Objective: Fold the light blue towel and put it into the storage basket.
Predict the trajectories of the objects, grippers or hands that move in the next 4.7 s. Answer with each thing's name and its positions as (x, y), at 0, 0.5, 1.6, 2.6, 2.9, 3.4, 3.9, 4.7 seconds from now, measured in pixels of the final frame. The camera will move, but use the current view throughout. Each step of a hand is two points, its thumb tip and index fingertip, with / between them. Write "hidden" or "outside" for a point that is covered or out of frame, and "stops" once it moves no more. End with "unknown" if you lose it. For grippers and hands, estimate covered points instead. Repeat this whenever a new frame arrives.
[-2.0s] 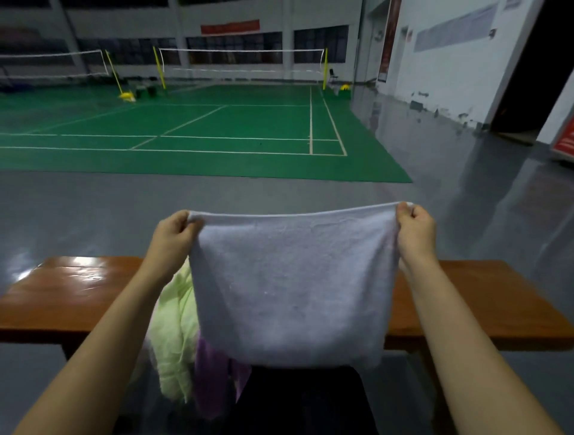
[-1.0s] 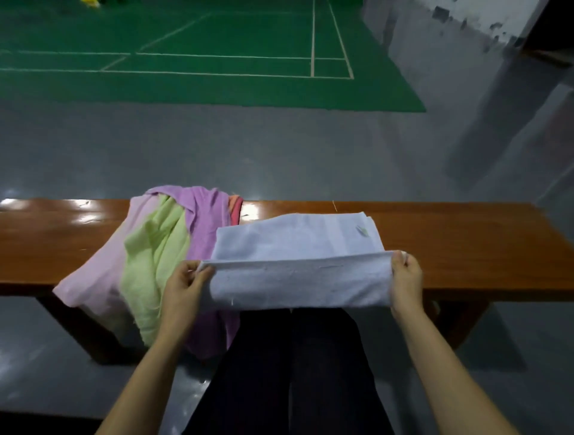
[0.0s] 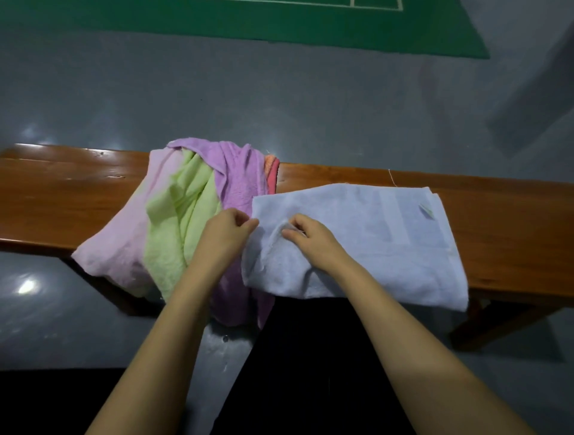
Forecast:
light blue towel: (354, 242) (356, 237) (367, 223) (385, 265) (382, 261) (383, 261) (432, 238) (455, 63)
left hand: (255, 219)/(249, 226) (275, 195)/(281, 189) (287, 156)/(287, 157) (317, 244)/(332, 225) (278, 264)/(298, 262) (311, 248)/(294, 234) (370, 146)/(363, 151) outside/(372, 8)
right hand: (281, 229)/(294, 238) (281, 231)/(294, 238) (311, 212)/(310, 213) (375, 204)/(374, 204) (404, 201)/(399, 196) (431, 198)/(427, 198) outside outside

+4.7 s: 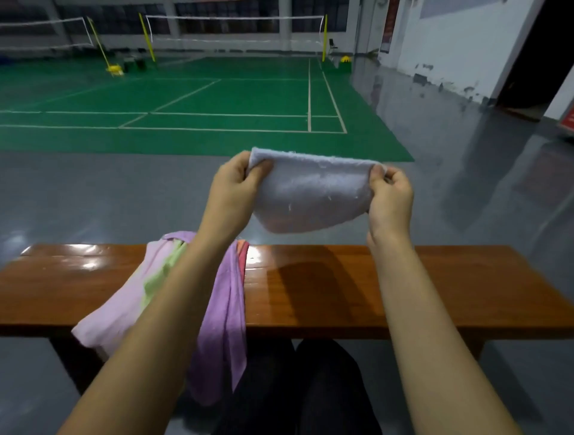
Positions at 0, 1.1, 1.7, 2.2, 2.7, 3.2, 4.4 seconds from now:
light blue towel: (312, 190) (292, 283) (292, 286) (292, 287) (292, 294) (367, 290) outside
left hand: (266, 159)/(270, 174) (264, 248)/(260, 257) (266, 256)/(258, 256) (271, 280)/(261, 283) (270, 275)/(271, 284) (335, 255)/(342, 268) outside
right hand: (378, 164)/(367, 169) (322, 246)/(323, 250) (314, 255)/(322, 248) (306, 278)/(318, 281) (311, 272)/(313, 278) (398, 271)/(399, 270) unknown

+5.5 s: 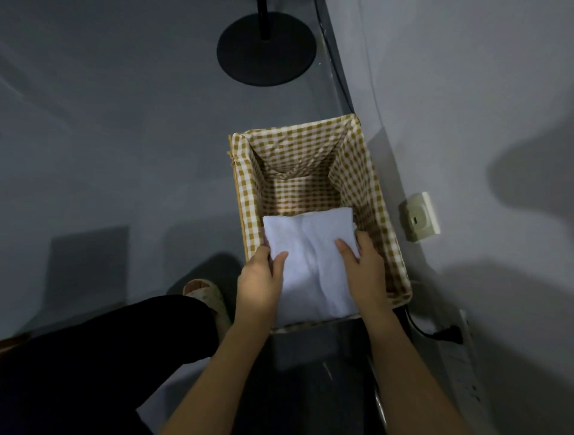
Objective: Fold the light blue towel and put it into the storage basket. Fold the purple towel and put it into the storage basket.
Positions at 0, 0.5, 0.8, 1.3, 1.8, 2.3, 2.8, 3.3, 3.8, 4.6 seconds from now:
light blue towel: (312, 265) (309, 267) (302, 280) (302, 280) hidden hidden hidden hidden hidden hidden
left hand: (281, 248)/(272, 251) (281, 256)/(274, 266) (249, 255)/(242, 258) outside unknown
right hand: (339, 239)/(344, 239) (338, 241)/(339, 243) (293, 247)/(296, 249) outside unknown

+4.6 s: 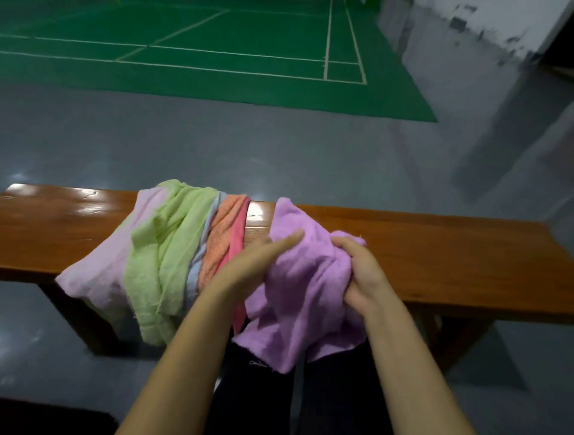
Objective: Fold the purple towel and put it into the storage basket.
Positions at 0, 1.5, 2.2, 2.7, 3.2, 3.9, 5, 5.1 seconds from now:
purple towel: (303, 289) (291, 291) (281, 299) (284, 292) (288, 289) (290, 287) (274, 314) (289, 317)
left hand: (304, 229)/(303, 246) (250, 262)/(226, 246) (289, 273)/(295, 280) (276, 272)/(269, 293) (286, 305)/(273, 312) (224, 278)/(218, 295) (252, 271)/(251, 250) (293, 281)/(291, 247)
right hand: (328, 239)/(326, 244) (339, 273)/(344, 271) (281, 279)/(283, 274) (307, 264)/(310, 272) (311, 267)/(313, 275) (365, 260)/(360, 270) (312, 268)/(312, 277) (295, 268)/(297, 270)

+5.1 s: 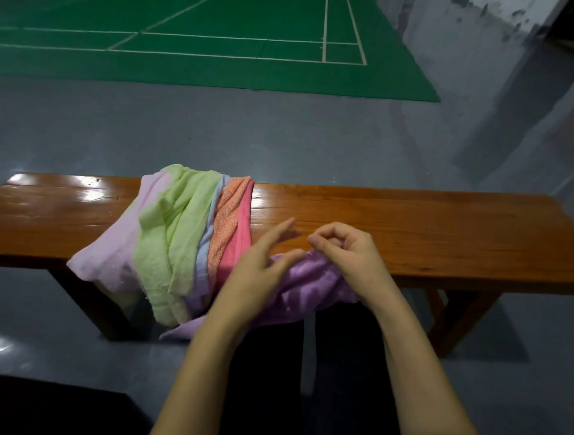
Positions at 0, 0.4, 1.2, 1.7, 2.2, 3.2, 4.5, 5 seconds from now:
purple towel: (300, 289) (293, 282) (282, 277) (282, 278) (292, 275) (305, 281) (289, 285) (289, 256)
left hand: (304, 253)/(300, 220) (282, 235)/(282, 245) (262, 227)/(263, 239) (232, 228)/(232, 216) (303, 228)/(307, 210) (321, 231)/(323, 237) (191, 261)/(190, 248) (179, 210)/(173, 205)
right hand: (306, 240)/(308, 242) (324, 249)/(329, 252) (346, 243)/(340, 243) (357, 236)/(353, 235) (310, 240)/(308, 217) (322, 232)/(316, 234) (400, 240)/(393, 234) (417, 191)/(409, 188)

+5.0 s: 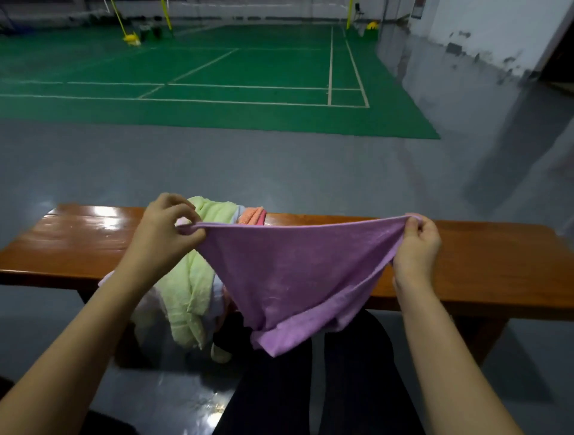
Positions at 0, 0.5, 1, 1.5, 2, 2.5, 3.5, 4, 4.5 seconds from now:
purple towel: (299, 274) (309, 221) (313, 183) (307, 272) (300, 281) (311, 278) (301, 281) (315, 293) (323, 283)
left hand: (205, 232)/(200, 228) (161, 124)/(168, 134) (184, 84)/(193, 101) (222, 252)/(225, 264) (255, 258)/(254, 259) (247, 241)/(229, 235) (272, 239)/(277, 239) (290, 257)/(301, 246) (258, 290)/(271, 288)
right hand: (411, 217)/(404, 214) (480, 127)/(466, 129) (463, 80)/(450, 91) (408, 261)/(404, 262) (296, 266)/(293, 244) (262, 249)/(262, 248) (282, 250)/(284, 248) (295, 256)/(290, 249) (332, 229)/(327, 228)

